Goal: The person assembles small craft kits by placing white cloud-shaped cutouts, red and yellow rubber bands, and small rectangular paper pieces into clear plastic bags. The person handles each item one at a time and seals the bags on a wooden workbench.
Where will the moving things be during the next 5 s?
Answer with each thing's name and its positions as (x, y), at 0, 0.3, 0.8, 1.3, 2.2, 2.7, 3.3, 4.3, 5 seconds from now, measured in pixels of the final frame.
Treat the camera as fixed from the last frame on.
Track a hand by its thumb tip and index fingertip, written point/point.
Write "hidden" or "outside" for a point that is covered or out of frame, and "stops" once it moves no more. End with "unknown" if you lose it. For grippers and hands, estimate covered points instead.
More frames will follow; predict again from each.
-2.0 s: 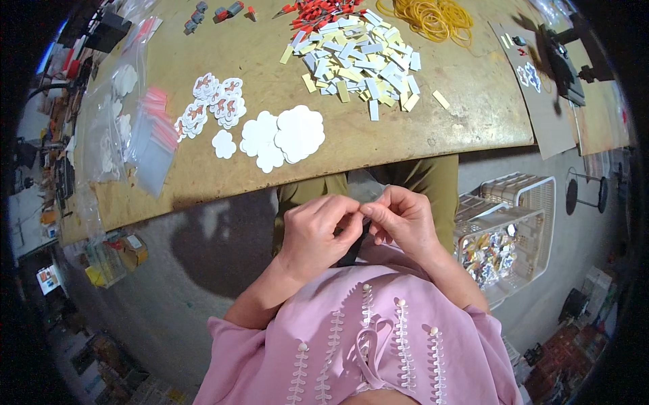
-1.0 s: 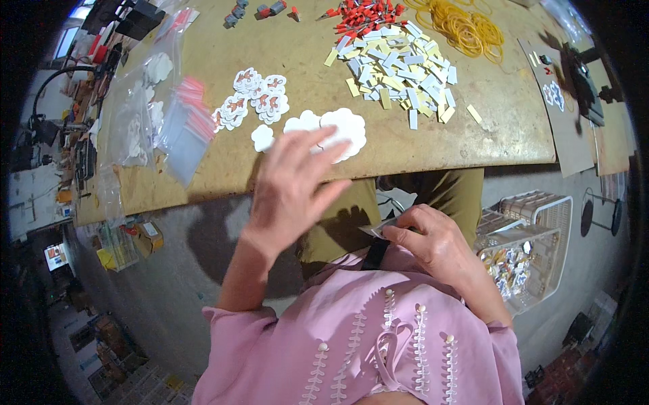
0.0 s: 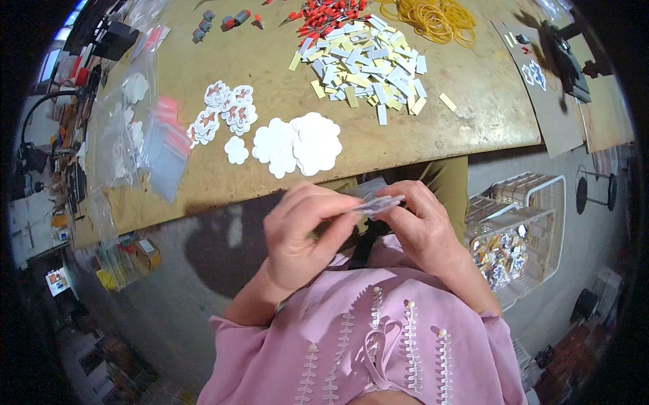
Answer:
small clear zip bag: (371, 193) (374, 205) (370, 215) (369, 215) (371, 217) (373, 214) (363, 216) (373, 216) (386, 224)
large white cloud-shaped cutout: (373, 206) (370, 210) (368, 223) hidden hidden hidden hidden hidden hidden
small white cloud-shaped cutout: (236, 151) (236, 151) (236, 151) (236, 151) (236, 151) (232, 146) (305, 203) hidden hidden
left hand: (351, 209)/(352, 203) (348, 216)/(349, 208) (349, 230)/(352, 225) (347, 230)/(351, 222) (245, 167)/(233, 149) (232, 157)/(228, 146) (294, 212)/(288, 207) (357, 239)/(354, 232) (374, 98)/(377, 86)
right hand: (385, 223)/(381, 210) (381, 236)/(369, 224) (379, 245)/(366, 232) (378, 246)/(362, 234) (393, 230)/(383, 222) (394, 235)/(383, 227) (377, 241)/(374, 226) (384, 243)/(377, 229) (405, 243)/(398, 232)

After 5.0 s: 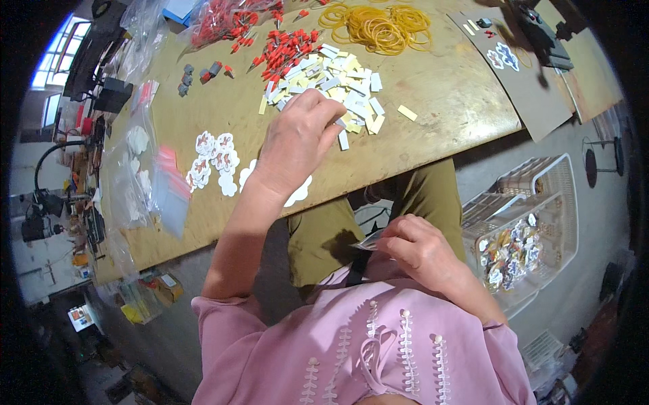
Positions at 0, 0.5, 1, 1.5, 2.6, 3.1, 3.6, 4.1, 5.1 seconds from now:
small clear zip bag: (371, 240) (377, 223) (368, 217) (369, 220) (374, 207) (359, 224) (365, 222) (390, 216) (394, 211)
small rectangular paper strips: (342, 120) (330, 119) (365, 218) hidden (369, 207) hidden hidden hidden hidden
small grey and red block: (215, 68) (215, 68) (215, 68) (215, 68) (214, 82) (353, 225) hidden hidden hidden
red-capped pins: (228, 70) (228, 70) (228, 70) (228, 70) (225, 77) (334, 228) hidden hidden hidden
left hand: (336, 125)/(337, 113) (332, 123)/(329, 118) (357, 224)/(360, 214) (266, 141)/(265, 134) (229, 89)/(228, 81) (347, 237)/(355, 213) (341, 224)/(346, 212) (357, 61)/(357, 50) (352, 31)/(352, 26)
right hand: (393, 256)/(384, 246) (395, 243)/(389, 230) (380, 242)/(377, 226) (390, 240)/(381, 224) (393, 236)/(389, 220) (375, 252)/(373, 237) (380, 250)/(379, 236) (410, 239)/(405, 228) (399, 244)/(410, 222)

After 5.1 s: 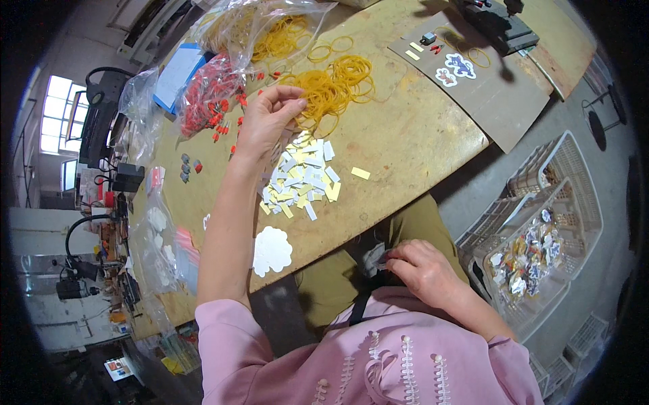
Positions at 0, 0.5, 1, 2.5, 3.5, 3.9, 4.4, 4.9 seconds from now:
small clear zip bag: (376, 259) (373, 258) (375, 259) (348, 270) (347, 269) (349, 287) (343, 282) (344, 288)
bunch of yellow rubber bands: (309, 103) (294, 107) (322, 123) (336, 251) (355, 270) (348, 286) hidden hidden
left hand: (302, 102)/(302, 96) (288, 104)/(286, 95) (317, 118)/(312, 109) (316, 247)/(315, 237) (337, 281)/(339, 275) (343, 301)/(340, 293) (343, 309)/(340, 291) (345, 298)/(343, 284)
right hand: (387, 287)/(392, 266) (383, 290)/(391, 268) (388, 289)/(391, 270) (367, 284)/(359, 274) (359, 293)/(351, 281) (360, 303)/(348, 293) stops

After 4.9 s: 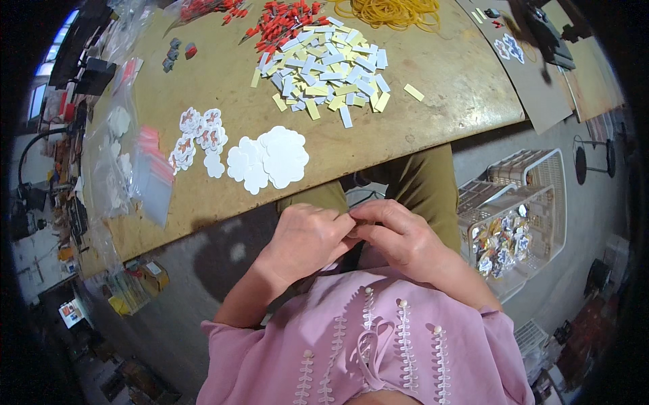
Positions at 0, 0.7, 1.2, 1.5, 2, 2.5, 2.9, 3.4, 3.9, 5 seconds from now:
small clear zip bag: (355, 223) (364, 226) (366, 218) (368, 218) (463, 177) hidden hidden hidden hidden hidden
small clear zip bag: hidden hidden hidden hidden hidden (152, 180) (145, 189) (324, 235) (358, 203) (346, 232)
left hand: (348, 236)/(353, 217) (353, 213)/(354, 212) (348, 208)/(349, 205) (364, 214)/(361, 209) (286, 215)/(283, 216) (175, 193)/(173, 192) (149, 206)/(146, 206) (336, 267)/(341, 263) (349, 227)/(345, 220) (299, 209)/(297, 191)
right hand: (371, 241)/(364, 227) (378, 224)/(376, 219) (386, 206)/(384, 201) (378, 212)/(378, 206) (483, 180)/(482, 180) (532, 229)/(532, 227) (484, 174)/(482, 171) (350, 229)/(348, 243) (351, 217)/(358, 228) (372, 248)/(356, 237)

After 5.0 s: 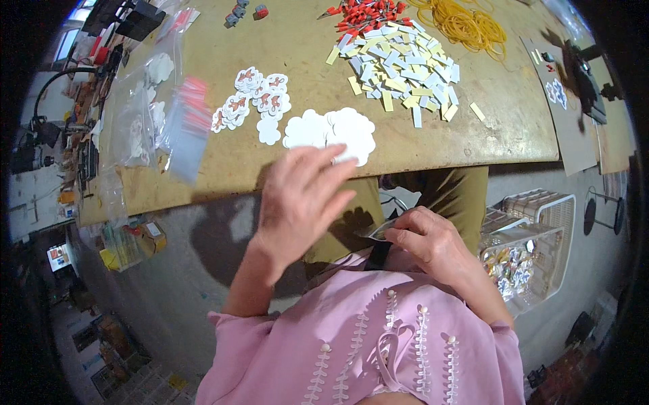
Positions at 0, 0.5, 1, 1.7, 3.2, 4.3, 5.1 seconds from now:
small clear zip bag: (383, 229) (387, 224) (392, 207) (394, 206) (391, 212) (397, 202) (393, 205)
large white cloud-shaped cutout: (350, 134) (348, 150) (331, 162) (381, 216) hidden hidden hidden
left hand: (347, 196)/(353, 177) (337, 183)/(338, 160) (326, 164)/(331, 158) (353, 223)/(354, 219) (270, 146)/(260, 123) (371, 232)/(384, 217) (266, 83)/(269, 67)
right hand: (405, 249)/(393, 236) (403, 244)/(393, 231) (405, 232)/(398, 220) (398, 236)/(391, 222) (402, 237)/(393, 226) (393, 242)/(395, 225) (402, 235)/(397, 221)

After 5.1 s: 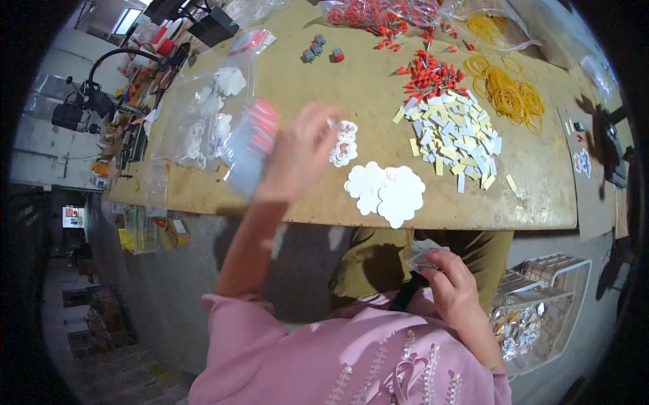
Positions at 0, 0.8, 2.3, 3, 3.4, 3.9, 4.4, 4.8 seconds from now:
small clear zip bag: (425, 255) (431, 251) (452, 256) (463, 256) (458, 254) stops
bunch of yellow rubber bands: hidden hidden hidden (498, 108) (483, 83) (485, 111) (487, 116) (479, 119)
left hand: (335, 128)/(340, 113) (387, 71)/(388, 63) (441, 235)/(452, 226) (502, 104)/(497, 101) (483, 68)/(483, 66) (484, 102)/(485, 102) (489, 106)/(489, 103) (479, 110)/(481, 102)
right hand: (429, 283)/(427, 269) (430, 279)/(431, 267) (450, 285)/(452, 271) (459, 286)/(465, 272) (457, 282)/(463, 270) (450, 285)/(457, 270) (448, 285)/(456, 269) (454, 282)/(465, 266)

